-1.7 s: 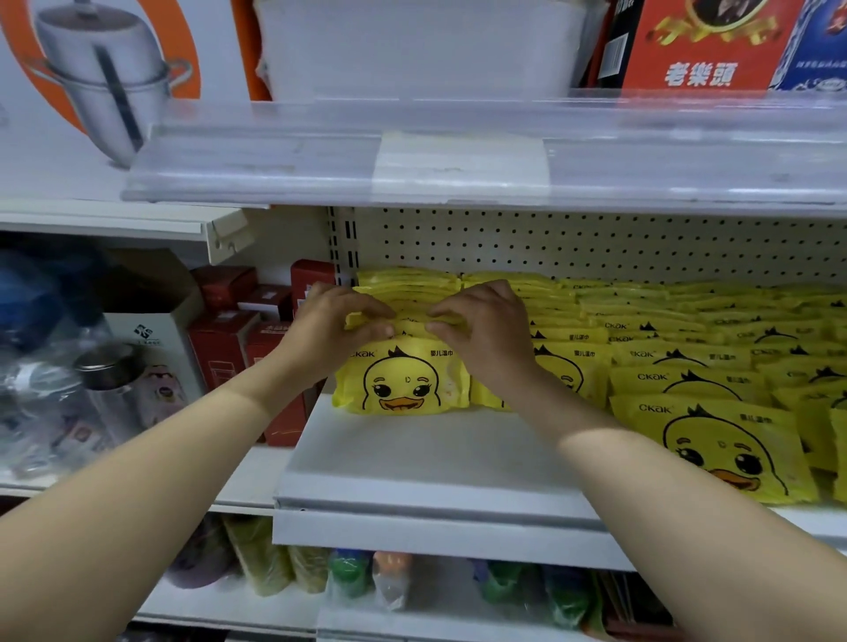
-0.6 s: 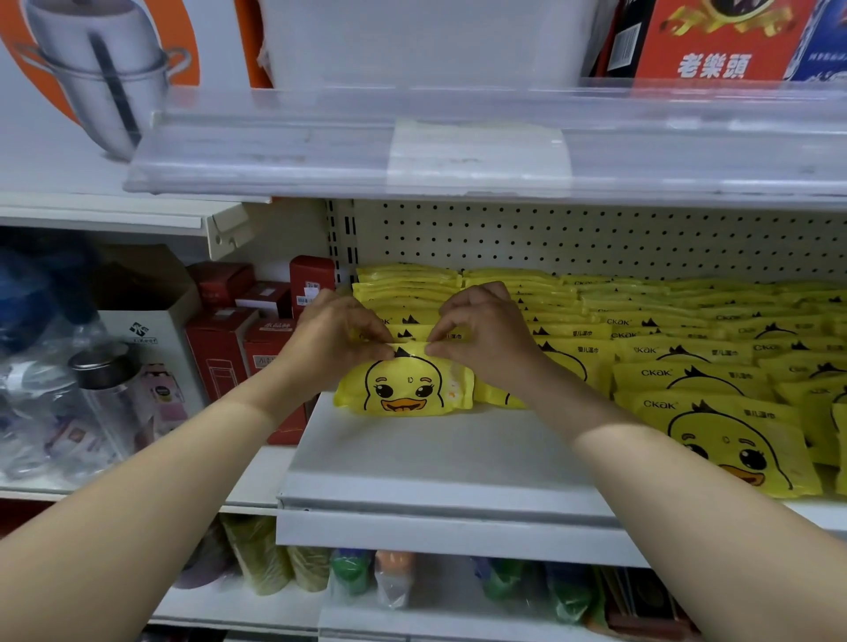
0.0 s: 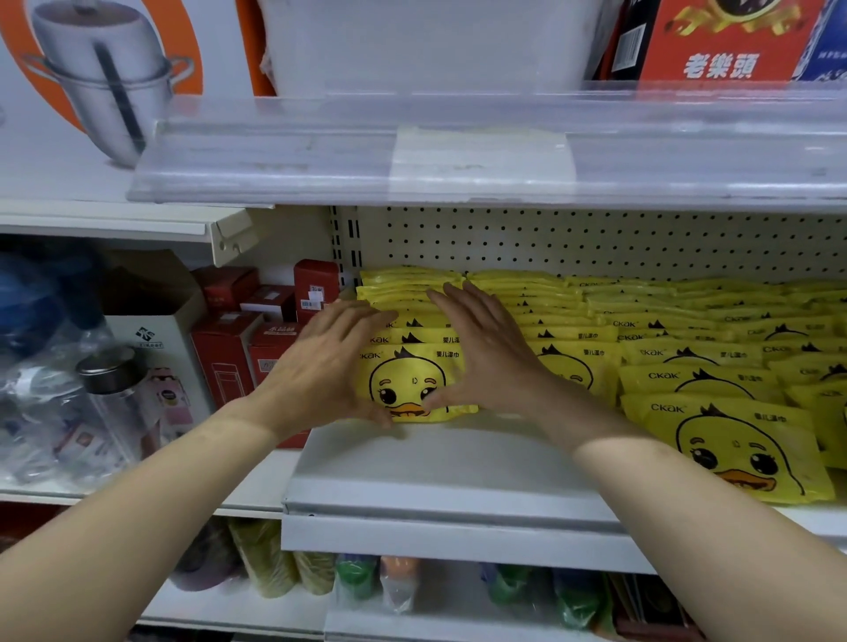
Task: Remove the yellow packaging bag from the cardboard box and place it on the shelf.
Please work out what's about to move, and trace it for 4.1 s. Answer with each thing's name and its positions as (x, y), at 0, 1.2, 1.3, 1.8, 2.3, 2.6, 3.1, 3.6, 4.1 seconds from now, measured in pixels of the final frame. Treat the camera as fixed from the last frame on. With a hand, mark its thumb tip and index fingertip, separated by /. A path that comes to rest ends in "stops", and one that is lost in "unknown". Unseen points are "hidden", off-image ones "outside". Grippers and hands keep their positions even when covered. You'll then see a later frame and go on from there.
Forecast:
yellow duck wipes pack: (409, 384) (428, 422) (428, 422) (405, 388) (404, 381) (406, 388) (409, 378) stops
left hand: (398, 425)/(389, 313) (480, 517)/(398, 375) (483, 527)/(398, 381) (380, 392)/(354, 342) (362, 360)/(358, 344) (365, 363)/(357, 357) (352, 388)/(330, 377) (355, 408)/(337, 405) (344, 398)/(336, 400)
right hand: (419, 408)/(432, 289) (655, 506)/(650, 376) (662, 509)/(656, 382) (488, 382)/(490, 347) (457, 367)/(463, 343) (454, 362)/(458, 353) (456, 360)/(464, 333) (460, 360)/(464, 349) (458, 354)/(463, 344)

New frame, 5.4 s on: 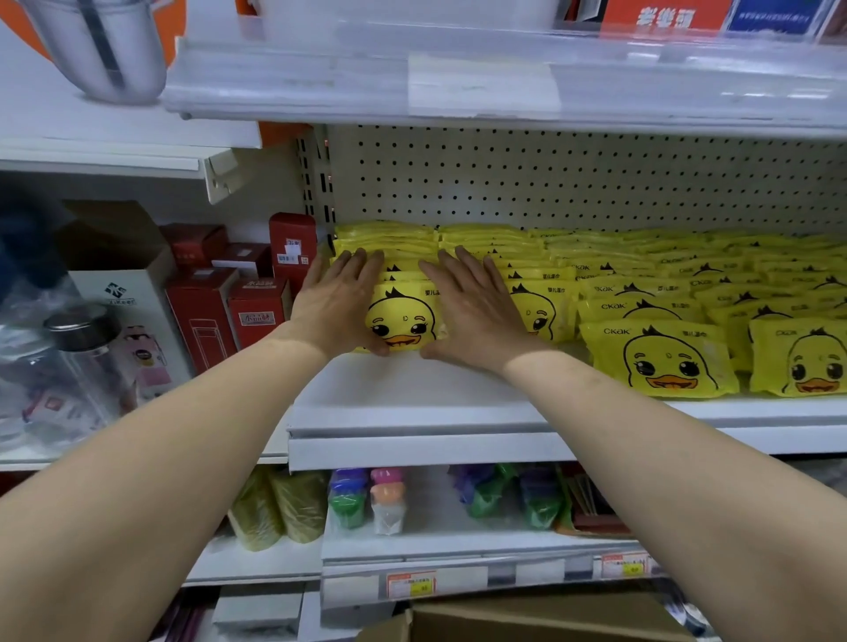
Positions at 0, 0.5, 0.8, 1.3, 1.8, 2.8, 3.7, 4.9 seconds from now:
yellow duck wipes pack: (401, 319) (387, 309) (401, 316) stops
yellow duck wipes pack: (662, 357) (662, 357) (675, 362) (650, 329) (629, 311) (622, 302) (640, 306) (653, 307)
left hand: (387, 351)/(378, 248) (467, 339)/(440, 227) (653, 402)/(651, 281) (639, 368)/(624, 251) (615, 345)/(610, 235) (602, 337)/(593, 238) (606, 341)/(596, 229) (599, 286)/(597, 271)
right hand: (421, 350)/(426, 257) (594, 319)/(608, 221) (689, 381)/(683, 273) (661, 364)/(646, 262) (642, 344)/(629, 239) (637, 334)/(621, 235) (665, 335)/(647, 228) (664, 294)/(673, 280)

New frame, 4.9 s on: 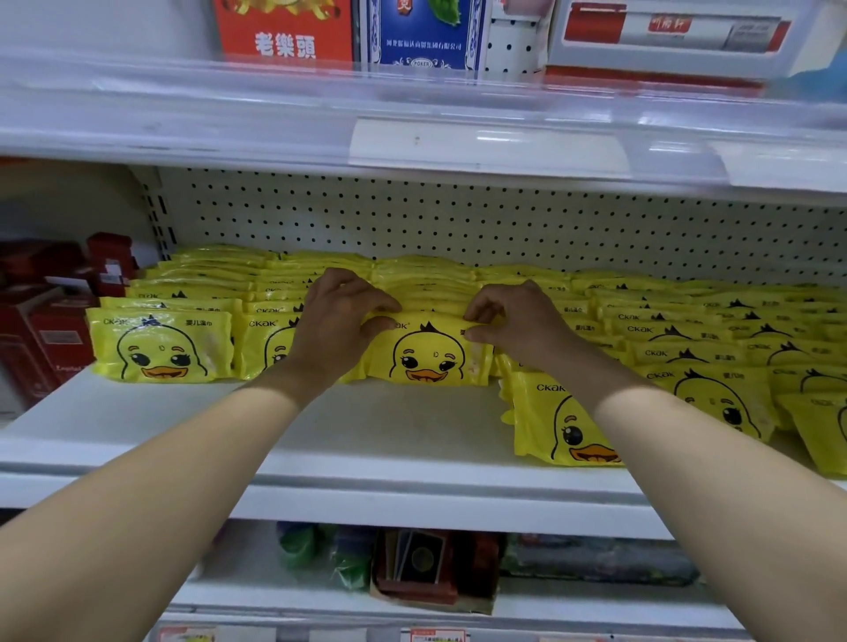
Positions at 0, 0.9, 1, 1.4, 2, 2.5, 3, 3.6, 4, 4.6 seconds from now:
yellow duck wipes pack: (582, 420) (582, 420) (582, 420) (582, 420) (582, 420) (582, 420) (582, 420) (592, 422) (581, 400) (571, 374)
left hand: (391, 324)/(391, 308) (412, 303)/(410, 299) (410, 303)/(411, 300) (404, 304)/(397, 304) (420, 291)/(416, 286) (425, 366)/(428, 281) (406, 381)/(416, 282) (567, 435)/(551, 303) (547, 427)/(561, 314) (554, 404)/(549, 283)
right hand: (461, 337)/(467, 322) (466, 308)/(469, 297) (464, 311)/(468, 298) (466, 306)/(468, 308) (463, 296)/(467, 293) (447, 364)/(461, 273) (463, 392)/(455, 275) (587, 431)/(580, 309) (586, 428)/(572, 309) (585, 406)/(580, 289)

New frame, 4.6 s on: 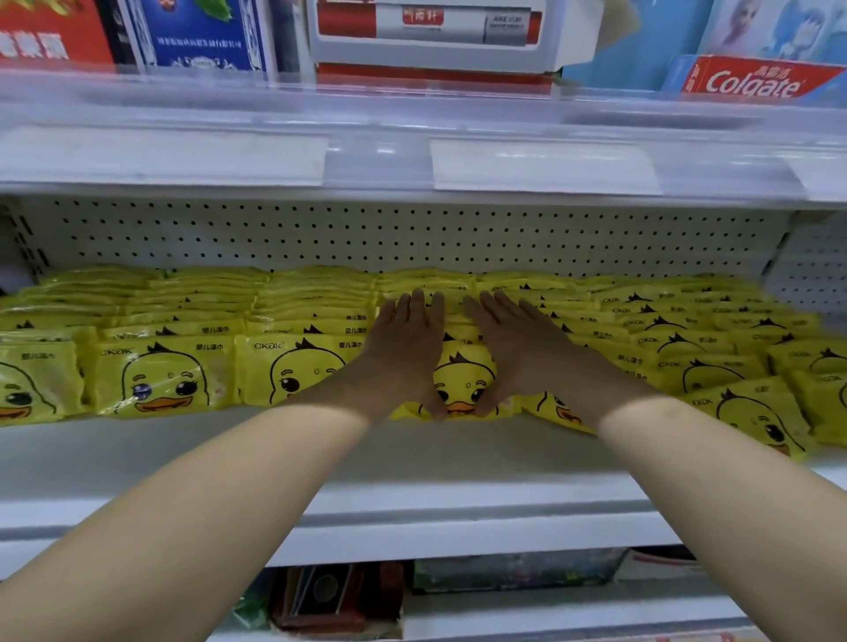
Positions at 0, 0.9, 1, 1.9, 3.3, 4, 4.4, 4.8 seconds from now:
yellow duck wipes pack: (459, 381) (446, 367) (444, 370) (440, 365) (448, 372) stops
left hand: (444, 413)/(436, 288) (431, 407)/(426, 292) (424, 409)/(427, 295) (420, 406)/(426, 297) (437, 379)/(430, 269) (416, 351)/(409, 335) (420, 351)/(422, 333) (425, 345)/(425, 339)
right hand: (474, 414)/(468, 293) (454, 400)/(461, 286) (454, 402)/(460, 288) (456, 402)/(462, 289) (454, 352)/(471, 272) (484, 347)/(489, 328) (487, 350)/(491, 341) (495, 344)/(498, 340)

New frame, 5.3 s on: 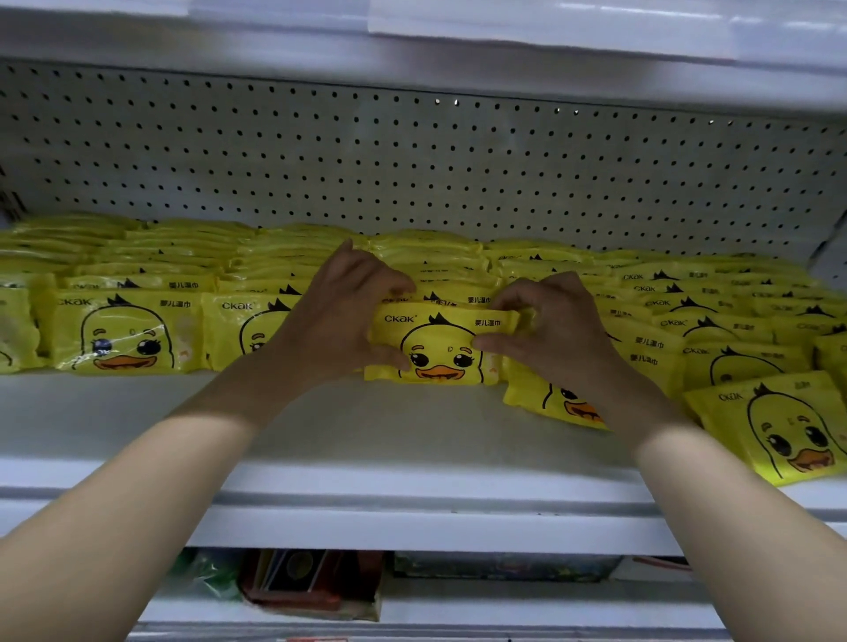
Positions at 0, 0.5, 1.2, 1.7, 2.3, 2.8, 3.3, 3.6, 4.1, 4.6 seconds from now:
left hand: (413, 366)/(408, 285) (393, 380)/(415, 270) (423, 288)/(428, 271) (422, 289)/(416, 284) (419, 324)/(405, 303) (427, 314)/(423, 308) (391, 394)/(415, 282) (410, 377)/(408, 271) (410, 281)/(413, 265) (412, 273)/(410, 265)
right hand: (471, 343)/(489, 303) (468, 377)/(477, 261) (477, 285)/(479, 274) (474, 284)/(479, 281) (461, 330)/(469, 309) (479, 307)/(484, 307) (450, 392)/(468, 264) (451, 369)/(473, 265) (457, 276)/(463, 262) (460, 273)/(463, 275)

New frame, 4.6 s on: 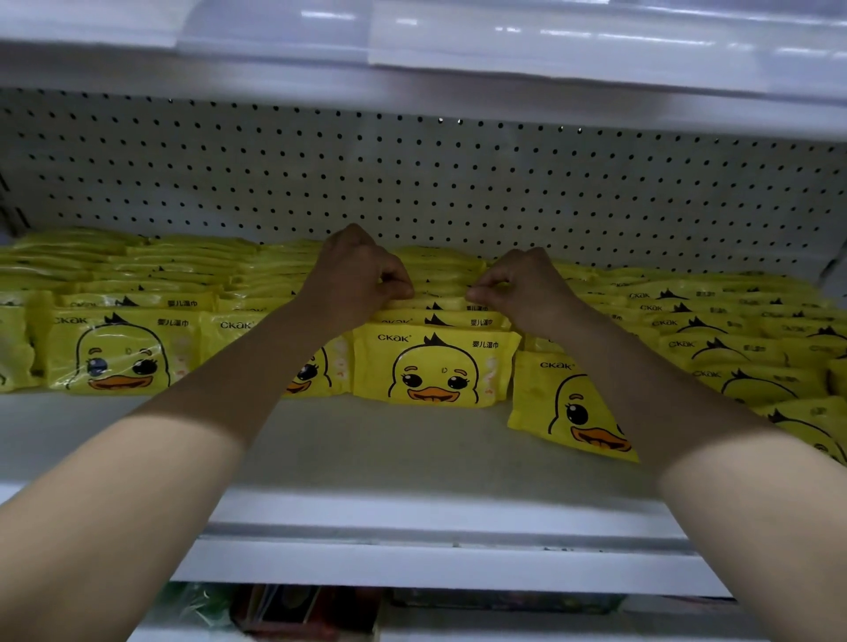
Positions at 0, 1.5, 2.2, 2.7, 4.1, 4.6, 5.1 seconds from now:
left hand: (415, 292)/(412, 284) (406, 275)/(410, 260) (416, 272)/(412, 271) (410, 266)/(408, 264) (409, 247)/(406, 244) unknown
right hand: (463, 292)/(466, 294) (462, 275)/(467, 273) (459, 271)/(466, 275) (457, 265)/(465, 270) (444, 251)/(454, 253) (481, 237)/(486, 220) (479, 421)/(470, 279)

